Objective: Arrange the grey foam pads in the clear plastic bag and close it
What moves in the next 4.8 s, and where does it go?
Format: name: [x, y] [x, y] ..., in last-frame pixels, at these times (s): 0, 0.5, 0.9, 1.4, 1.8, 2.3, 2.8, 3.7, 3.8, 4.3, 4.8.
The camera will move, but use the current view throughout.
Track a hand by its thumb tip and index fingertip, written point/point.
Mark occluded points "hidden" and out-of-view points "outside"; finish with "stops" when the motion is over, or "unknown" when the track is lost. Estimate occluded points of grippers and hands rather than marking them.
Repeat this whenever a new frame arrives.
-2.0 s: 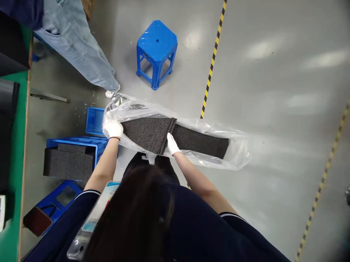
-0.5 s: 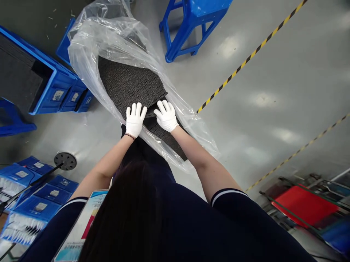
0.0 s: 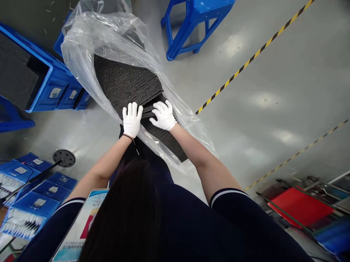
large stack of grey foam pads: [129, 86] [129, 85] [129, 86] [129, 86] [129, 87] [130, 87] [131, 88] [131, 91] [131, 91] [133, 93] [133, 94]
right hand: [150, 118]/[151, 111] [145, 112]/[149, 101] [143, 110]/[148, 105] [142, 105]/[146, 90] [139, 102]/[145, 94] [138, 97]/[145, 82] [137, 94]/[143, 85] [133, 93]/[138, 78] [131, 93]/[137, 80] [130, 94]/[137, 84] [126, 91]/[129, 73]

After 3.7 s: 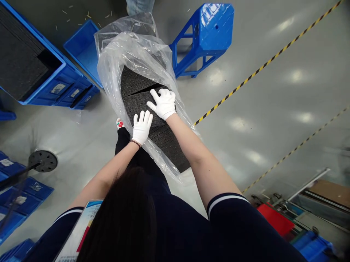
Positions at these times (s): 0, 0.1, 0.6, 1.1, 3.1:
large stack of grey foam pads: [145, 100] [145, 100] [146, 102] [145, 103] [155, 103]
left hand: [148, 124]/[152, 115] [148, 123]/[152, 115] [149, 125]/[153, 117] [149, 126]/[154, 118] [133, 77]/[138, 75]
right hand: [147, 102]/[153, 90] [146, 102]/[152, 91] [144, 103]/[150, 95] [140, 99]/[145, 84] [134, 81]/[136, 76]

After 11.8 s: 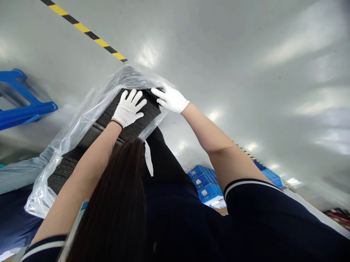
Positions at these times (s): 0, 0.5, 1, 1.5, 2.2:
small bunch of grey foam pads: [152, 92] [152, 93] [141, 93] [140, 107] [139, 133]
left hand: [144, 114]/[147, 101] [145, 115]/[148, 100] [146, 117]/[147, 101] [145, 118]/[145, 104] [124, 145]/[122, 132]
right hand: [157, 101]/[152, 93] [151, 107]/[151, 96] [142, 99]/[149, 86] unknown

